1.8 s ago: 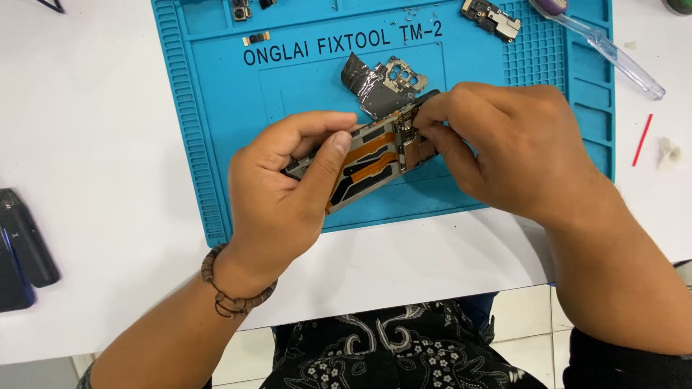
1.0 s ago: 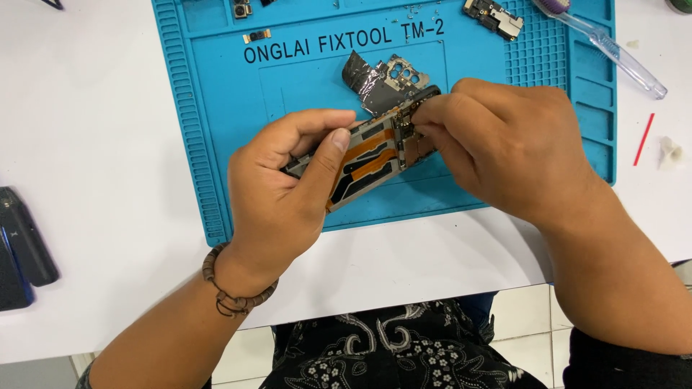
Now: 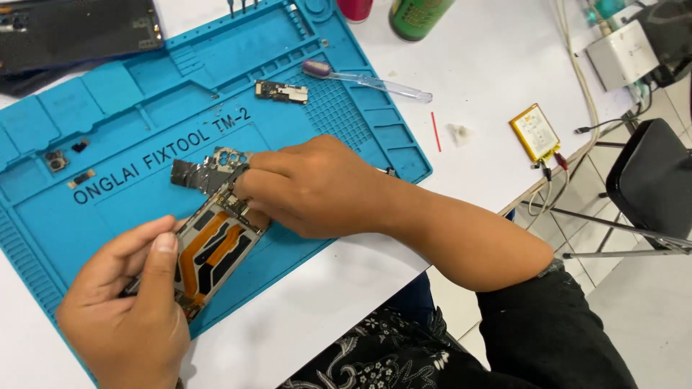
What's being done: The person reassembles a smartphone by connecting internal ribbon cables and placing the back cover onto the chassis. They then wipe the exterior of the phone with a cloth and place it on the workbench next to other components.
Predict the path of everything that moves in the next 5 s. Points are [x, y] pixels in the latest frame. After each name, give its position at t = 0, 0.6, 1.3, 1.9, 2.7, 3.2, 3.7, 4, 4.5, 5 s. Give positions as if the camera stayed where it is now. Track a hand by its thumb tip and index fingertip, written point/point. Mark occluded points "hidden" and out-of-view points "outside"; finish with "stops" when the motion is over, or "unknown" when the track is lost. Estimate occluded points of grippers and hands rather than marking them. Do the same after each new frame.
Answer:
smartphone chassis with screen and orange ribbon cables: [208, 252] [213, 248] [208, 247] [236, 257] [245, 253] [248, 253] [231, 270] stops
phone motherboard with copper shield: [247, 211] [252, 206] [252, 197] [307, 141] [327, 170] [321, 177] [249, 249] [225, 237] [208, 212] [134, 120]
left hand: [165, 233]/[164, 216] [171, 230]/[165, 213] [165, 235]/[170, 214] [206, 236]/[213, 216] [220, 236]/[229, 237] [241, 242]/[223, 243] [212, 272]/[228, 262] [229, 252]/[217, 278] [201, 242]/[205, 238] [208, 295]/[218, 286]
right hand: [251, 195]/[259, 199] [261, 189]/[262, 193] [267, 171]/[263, 177] [304, 141]/[288, 133] [322, 163]/[302, 161] [319, 171]/[294, 169] [247, 221]/[249, 226] [240, 219]/[233, 221] [243, 216]/[245, 213] [155, 114]/[179, 118]

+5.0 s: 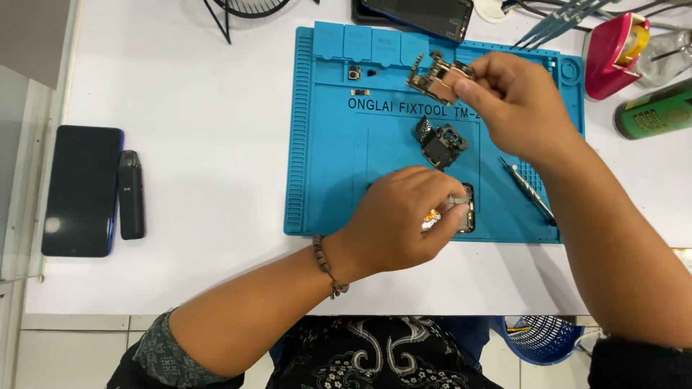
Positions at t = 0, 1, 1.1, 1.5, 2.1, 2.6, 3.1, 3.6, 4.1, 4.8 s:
smartphone chassis with screen and orange ribbon cables: [437, 212] [437, 212] [437, 212] [437, 212] [437, 212] [437, 212] [458, 205] [488, 174] [477, 146] [480, 140]
phone motherboard with copper shield: [441, 79] [402, 0] [404, 3] hidden hidden hidden hidden hidden hidden hidden
left hand: [462, 208]/[460, 207] [454, 208]/[451, 203] [452, 206]/[448, 199] [446, 200]/[444, 192] [440, 191]/[438, 157] [428, 242]/[448, 179] [433, 240]/[448, 185] [463, 215]/[456, 150] [437, 162]/[433, 120] [448, 173]/[442, 136]
right hand: [461, 83]/[467, 93] outside outside unknown

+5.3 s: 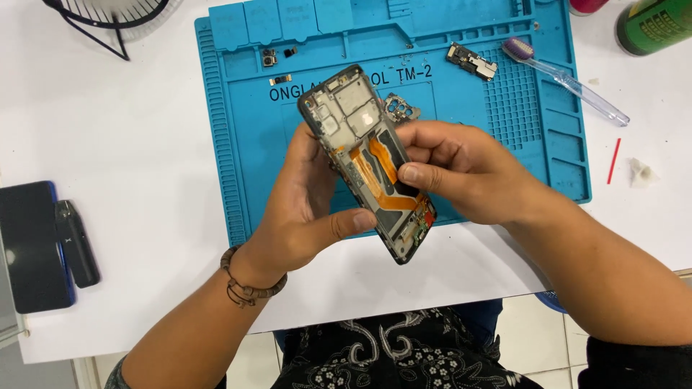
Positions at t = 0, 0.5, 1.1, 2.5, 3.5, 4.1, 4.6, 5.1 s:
smartphone chassis with screen and orange ribbon cables: [370, 164] [350, 150] [396, 188] [386, 190] [388, 194] [386, 188] [410, 194] [410, 195]
left hand: [372, 215]/[355, 111] [372, 216]/[289, 84] [356, 203]/[392, 154] [376, 190]/[381, 152] [377, 192]/[383, 155] [371, 188]/[379, 152] [355, 174]/[360, 159] [355, 170]/[363, 172]
right hand: [404, 173]/[373, 155] [420, 157]/[399, 81] [421, 151]/[436, 105] [408, 163]/[419, 129] [417, 156]/[415, 133] [402, 166]/[396, 118] [405, 168]/[397, 136] [402, 175]/[397, 145]

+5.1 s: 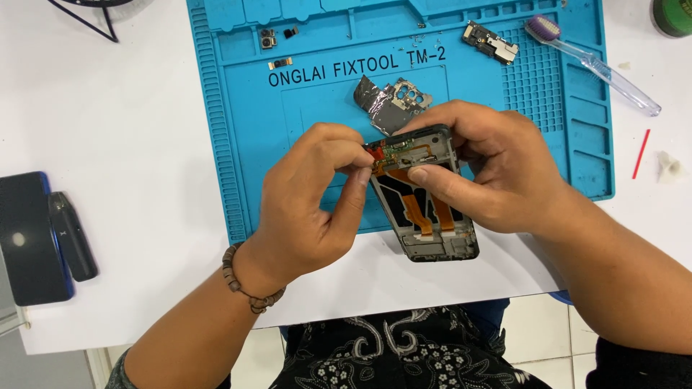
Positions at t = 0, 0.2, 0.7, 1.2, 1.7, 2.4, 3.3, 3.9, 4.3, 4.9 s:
left hand: [361, 166]/[369, 168] [361, 166]/[369, 168] [362, 167]/[365, 169] [361, 169]/[364, 170] [360, 170]/[360, 174] [357, 169]/[352, 133] [353, 162]/[356, 139] stops
right hand: [412, 170]/[407, 136] [410, 172]/[405, 138] [409, 174]/[400, 147] [407, 175]/[398, 151] [407, 174]/[398, 152] [414, 172]/[404, 145] [420, 168]/[408, 152] [420, 167]/[408, 155] stops

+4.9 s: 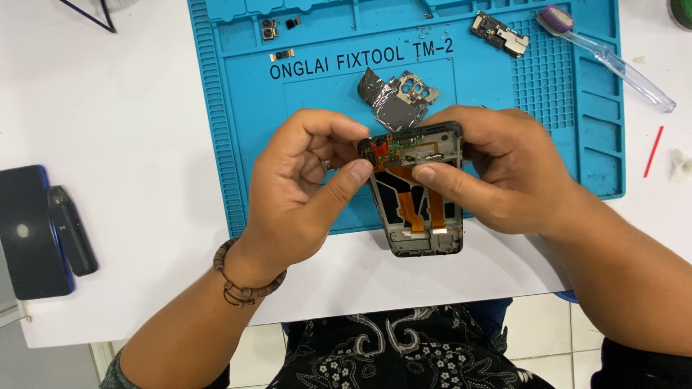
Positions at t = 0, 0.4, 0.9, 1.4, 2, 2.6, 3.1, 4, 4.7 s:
smartphone chassis with screen and orange ribbon cables: [415, 192] [413, 195] [409, 195] [408, 195] [407, 194] [409, 193] [404, 198] [400, 197] [374, 128]
left hand: [364, 164]/[362, 136] [363, 167]/[362, 140] [360, 166]/[361, 143] [359, 164]/[362, 137] [360, 163]/[366, 145] [360, 170]/[376, 157] [358, 169]/[370, 164] [332, 129]/[341, 94] [346, 173]/[349, 144]
right hand: [417, 170]/[412, 156] [412, 176]/[407, 155] [411, 178]/[407, 155] [408, 180]/[404, 156] [406, 180]/[402, 158] [412, 182]/[407, 156] [405, 184]/[400, 162] [428, 153]/[409, 144] [412, 166]/[413, 155]

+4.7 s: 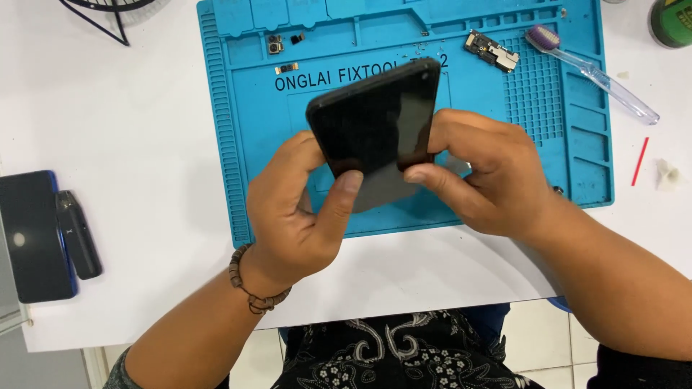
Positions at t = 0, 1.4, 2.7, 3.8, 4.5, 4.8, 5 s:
smartphone chassis with screen and orange ribbon cables: [375, 135] [371, 138] [387, 137] [404, 134] [398, 157] stops
left hand: [349, 176]/[352, 150] [372, 189]/[352, 192] [312, 181]/[321, 155] [336, 164]/[336, 153] [351, 219]/[352, 189] [348, 218]/[348, 192] [347, 208]/[342, 192]
right hand: [411, 171]/[411, 161] [392, 230]/[382, 134] [403, 178]/[428, 84] [404, 157]/[438, 75] [398, 172]/[428, 89] [399, 182]/[422, 93] [399, 185]/[425, 94]

